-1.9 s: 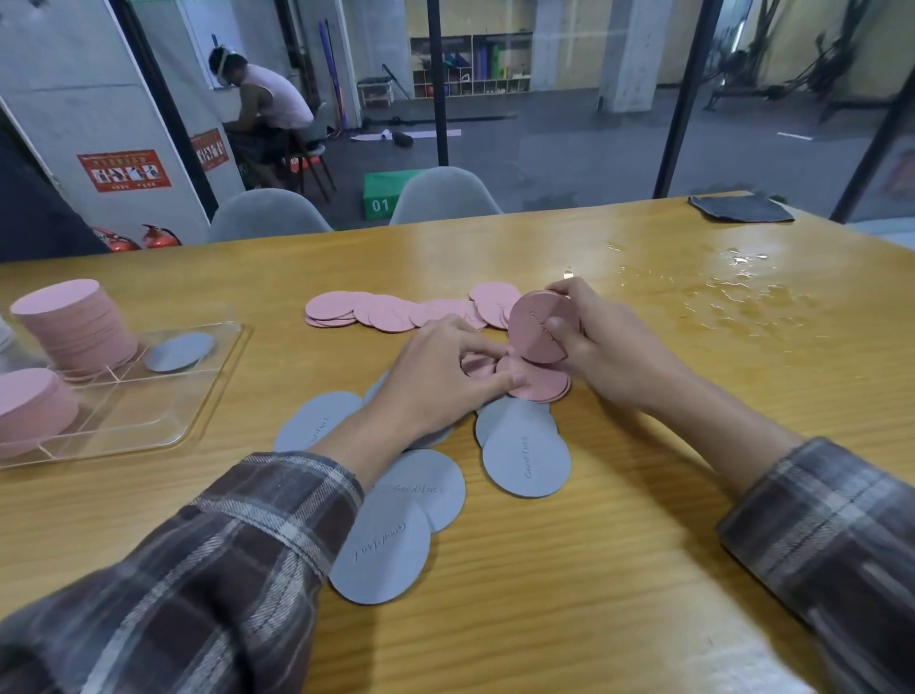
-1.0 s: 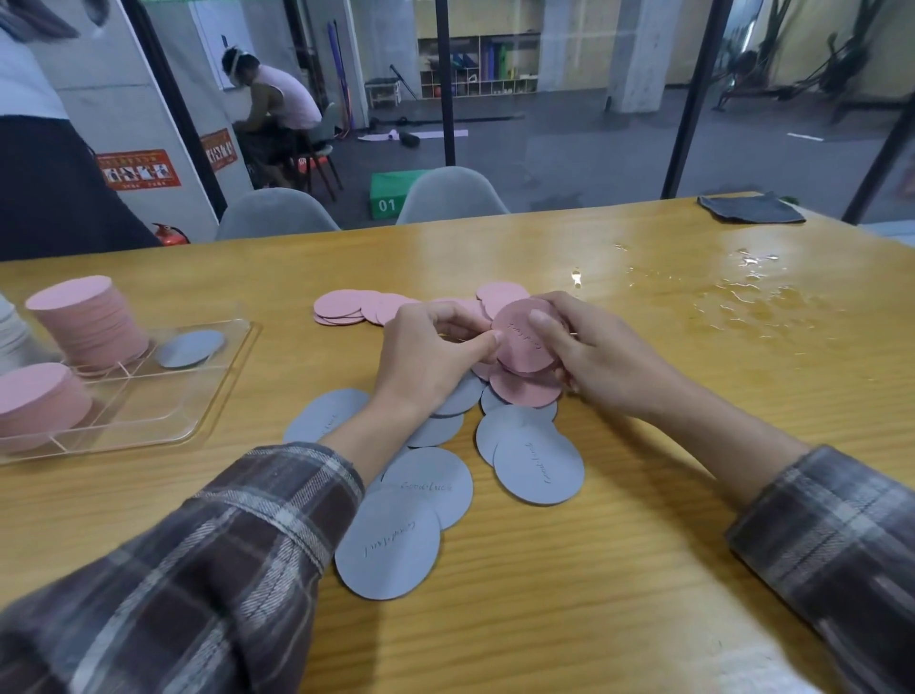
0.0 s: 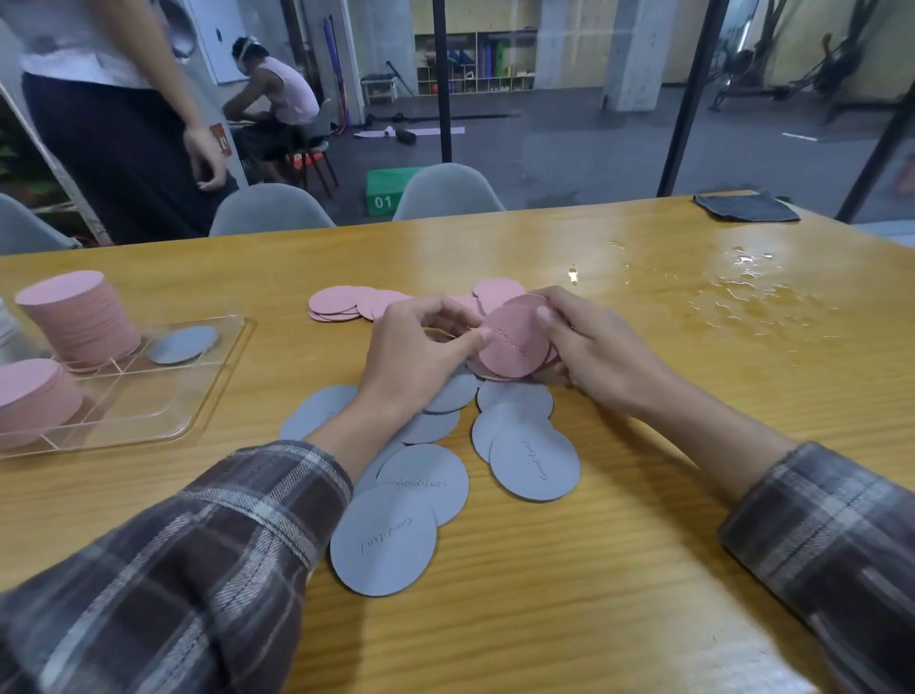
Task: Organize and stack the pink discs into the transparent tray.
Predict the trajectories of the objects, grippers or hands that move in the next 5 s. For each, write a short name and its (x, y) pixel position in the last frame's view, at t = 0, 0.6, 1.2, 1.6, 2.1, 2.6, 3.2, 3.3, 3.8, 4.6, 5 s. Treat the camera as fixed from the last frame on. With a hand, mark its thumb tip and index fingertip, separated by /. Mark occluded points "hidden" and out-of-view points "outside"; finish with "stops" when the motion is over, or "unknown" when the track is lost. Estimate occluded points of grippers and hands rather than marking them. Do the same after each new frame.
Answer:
stack of pink discs: (523, 335) (538, 329) (524, 333) (525, 329) (521, 325) (506, 317) (517, 311) (501, 318) (490, 327) (485, 326) (456, 339)
pink disc: hidden (495, 363) (514, 337) hidden hidden hidden hidden hidden hidden hidden hidden
pink disc: hidden hidden hidden hidden hidden hidden hidden hidden (414, 335) (428, 342) (451, 341)
left hand: (488, 334)/(479, 327) (494, 363)/(478, 345) (490, 338)/(473, 333) (460, 319)/(456, 326) (433, 335)/(434, 324) (466, 363)/(444, 354) (432, 331)/(435, 312) (439, 330)/(439, 312) (423, 330)/(418, 314) (404, 336)/(406, 319) (434, 338)/(416, 331)
right hand: (542, 311)/(521, 314) (547, 319)/(537, 294) (549, 301)/(523, 310) (533, 321)/(522, 308) (530, 316)/(518, 297) (515, 306)/(510, 285) (527, 305)/(513, 290) (512, 310)/(491, 299) (493, 323)/(484, 297) (491, 315)/(480, 306) (458, 341)/(450, 310)

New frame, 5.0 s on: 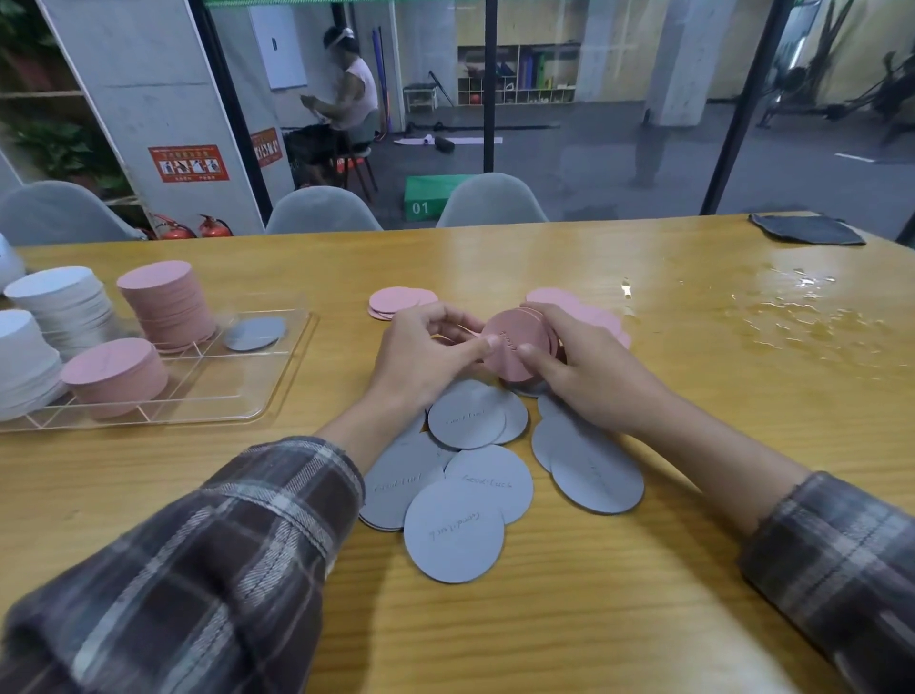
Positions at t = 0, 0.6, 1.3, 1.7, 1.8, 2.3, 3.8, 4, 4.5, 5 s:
stack of pink discs: (519, 343) (536, 338) (545, 329) (522, 340) (529, 335) (528, 334) (519, 348) (507, 352) (530, 343) (537, 338)
pink disc: hidden (468, 355) (492, 336) (521, 340) hidden hidden hidden hidden hidden hidden
pink disc: (395, 299) (395, 299) (395, 299) (395, 299) (395, 299) (406, 301) (496, 353) (503, 355) hidden hidden
left hand: (498, 341)/(480, 333) (470, 353)/(453, 351) (472, 325)/(470, 309) (495, 328)/(484, 321) (471, 319)/(470, 321) (420, 323)/(406, 295) (485, 352)/(470, 335) (493, 351)/(475, 332) (463, 364)/(446, 342) (458, 344)/(453, 328)
right hand: (522, 345)/(514, 315) (546, 335)/(545, 293) (552, 324)/(543, 288) (525, 337)/(526, 294) (536, 332)/(532, 288) (534, 333)/(530, 285) (534, 336)/(518, 302) (512, 344)/(512, 296) (534, 339)/(533, 293) (543, 327)/(542, 291)

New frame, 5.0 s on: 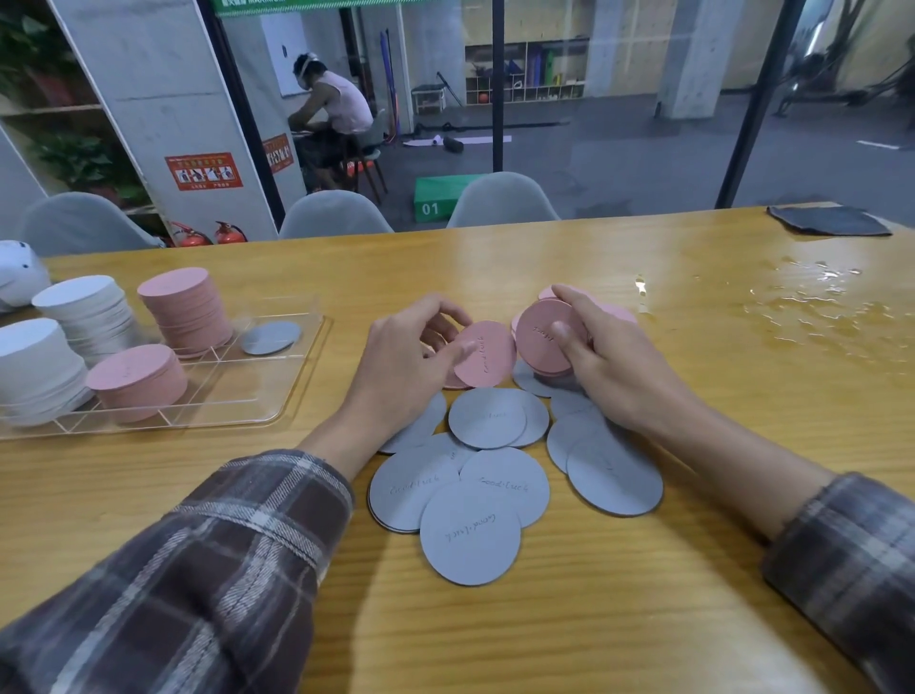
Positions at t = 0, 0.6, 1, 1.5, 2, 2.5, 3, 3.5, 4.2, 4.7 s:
stack of pink discs: (550, 338) (530, 344) (533, 339) (545, 339) (531, 341) (533, 341) (544, 337) (524, 348) (538, 346) (643, 326)
pink disc: (483, 353) (515, 348) hidden hidden hidden hidden hidden hidden hidden hidden
pink disc: hidden hidden (465, 367) (466, 364) (511, 355) hidden hidden hidden hidden hidden
pink disc: hidden hidden hidden hidden hidden (458, 363) (459, 360) (513, 350) hidden hidden
left hand: (471, 345)/(466, 329) (500, 340)/(479, 333) (473, 334)/(460, 337) (456, 353)/(460, 335) (494, 342)/(487, 330) (462, 333)/(456, 337) (452, 341)/(447, 333) (494, 340)/(480, 333) (510, 355)/(517, 320) (540, 330)/(530, 336)
right hand: (557, 326)/(555, 289) (545, 322)/(532, 292) (537, 337)/(538, 285) (548, 334)/(551, 285) (542, 325)/(531, 294) (535, 337)/(538, 287) (548, 334)/(551, 288) (539, 319)/(528, 297) (543, 347)/(544, 293) (647, 326)/(651, 280)

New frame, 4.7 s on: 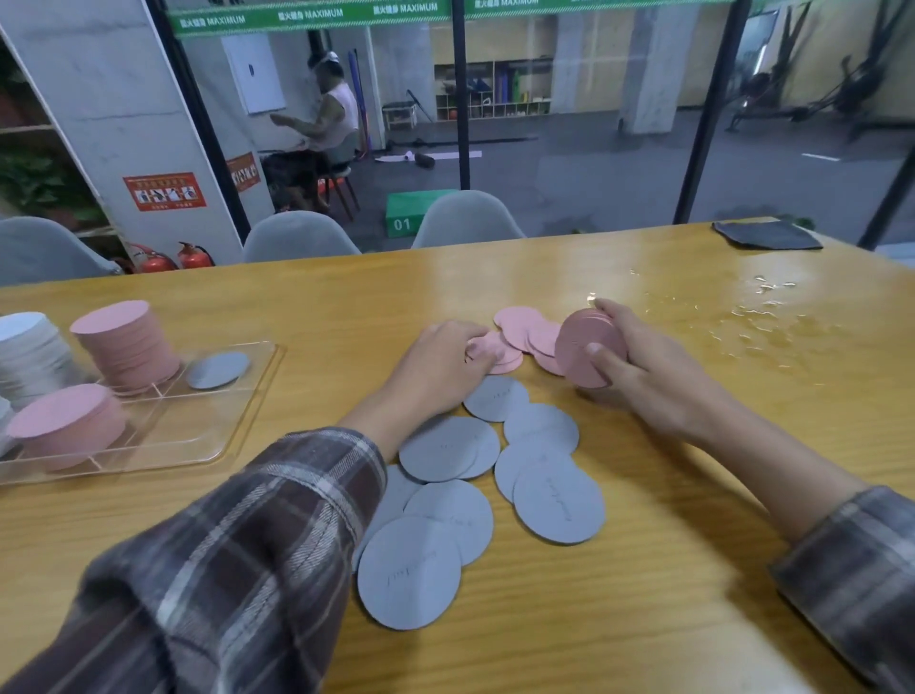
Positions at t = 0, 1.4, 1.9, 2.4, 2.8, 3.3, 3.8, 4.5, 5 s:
stack of pink discs: (589, 348) (565, 354) (571, 351) (562, 360) (579, 354) (607, 349) (603, 346) (567, 355) (572, 352)
pink disc: hidden hidden (481, 354) (537, 366) (572, 357) hidden hidden hidden hidden
pink disc: hidden hidden hidden hidden hidden (549, 346) (531, 339) (558, 365) hidden
left hand: (491, 354)/(482, 360) (516, 342)/(509, 351) (474, 338)/(474, 327) (533, 345)/(529, 324) (542, 330)/(536, 326) (542, 356)/(540, 362) (516, 351)/(511, 317) (559, 344)/(551, 311) (552, 368)/(543, 308)
right hand: (591, 348)/(595, 302) (572, 346)/(570, 301) (576, 346)/(581, 297) (567, 347)/(557, 303) (579, 352)/(587, 296) (614, 343)/(625, 293) (608, 340)/(619, 290) (569, 362)/(576, 297) (573, 367)/(593, 306)

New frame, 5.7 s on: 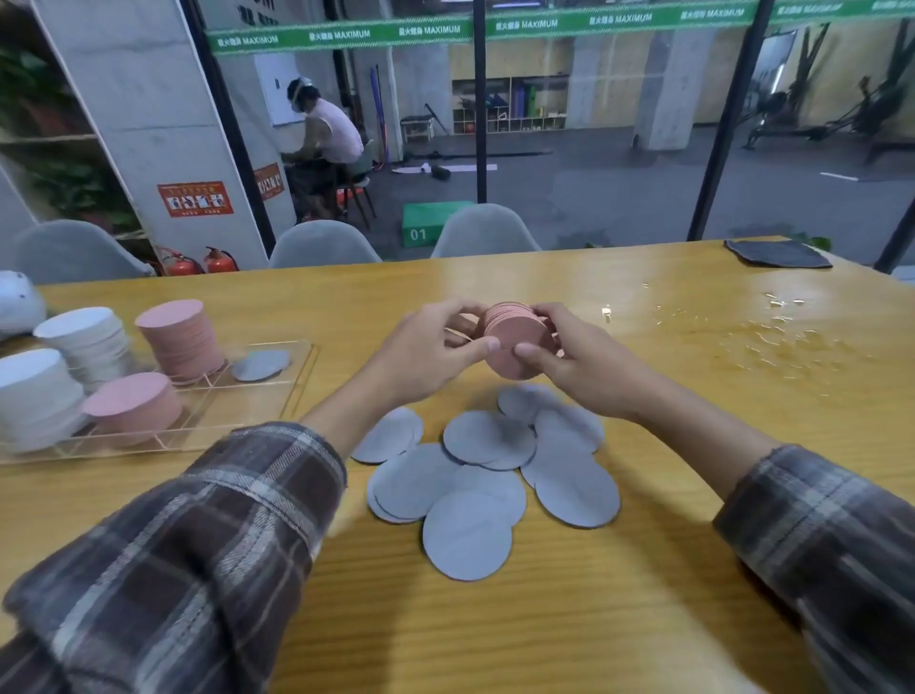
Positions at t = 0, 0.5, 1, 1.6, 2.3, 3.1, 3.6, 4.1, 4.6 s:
stack of pink discs: (515, 341) (279, 355) (127, 365) (132, 375) stops
small bunch of pink discs: hidden (571, 335) (571, 335) (571, 335) (571, 335) (571, 335) (559, 347) (547, 358) (515, 372)
left hand: (495, 342)/(493, 317) (242, 357)/(243, 341) (74, 364)/(94, 378) (91, 416)/(102, 352) (129, 405)/(107, 341) (124, 401)/(87, 321) (416, 340)/(414, 323) (530, 335)/(542, 314) (495, 369)/(500, 360)
right hand: (520, 347)/(522, 314) (289, 354)/(280, 344) (144, 355)/(152, 380) (123, 368)/(133, 370) (116, 398)/(132, 350) (154, 377)/(168, 328) (462, 356)/(463, 344) (570, 359)/(564, 339) (533, 372)/(544, 338)

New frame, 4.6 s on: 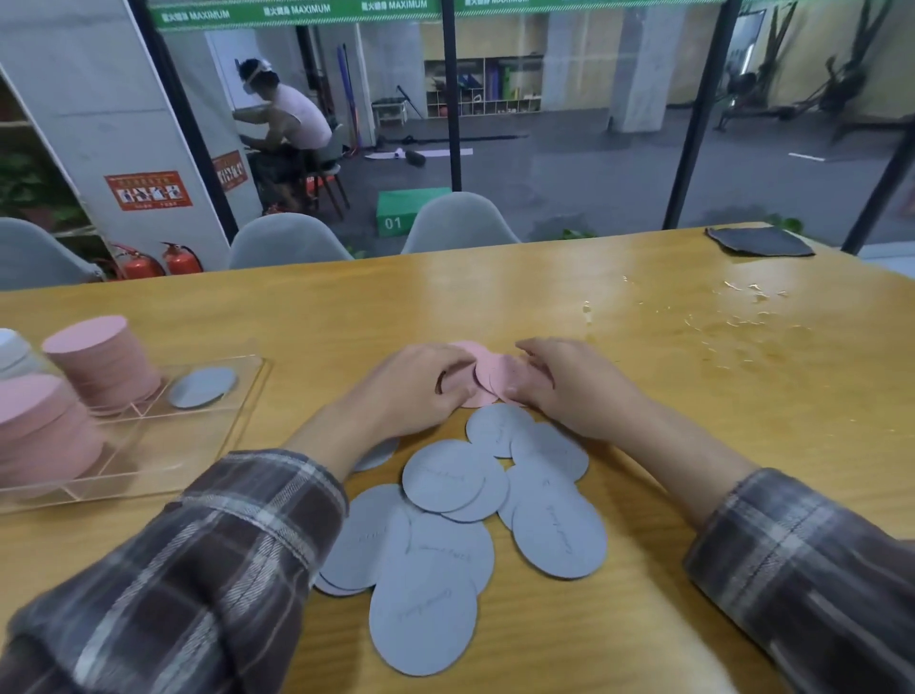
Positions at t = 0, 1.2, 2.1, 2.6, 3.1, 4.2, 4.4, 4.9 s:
small bunch of pink discs: (493, 375) (532, 368) (517, 370) (504, 372) (528, 360) (526, 360) (530, 359) (521, 363)
pink disc: hidden (448, 398) (453, 388) (499, 374) hidden hidden hidden hidden
pink disc: hidden hidden hidden hidden (468, 372) (524, 359) hidden hidden
pink disc: hidden hidden hidden hidden hidden (459, 365) (462, 376) (496, 362)
left hand: (467, 383)/(473, 372) (467, 349)/(469, 352) (447, 388)/(450, 353) (488, 363)/(491, 340) (466, 381)/(452, 363) (466, 374)/(446, 357) (472, 379)/(452, 372) (471, 364)/(466, 356)
right hand: (510, 386)/(521, 345) (544, 341)/(534, 362) (532, 348)/(523, 362) (506, 360)/(502, 361) (539, 344)/(537, 352) (534, 346)/(536, 358) (537, 343)/(534, 343) (533, 338)/(512, 352)

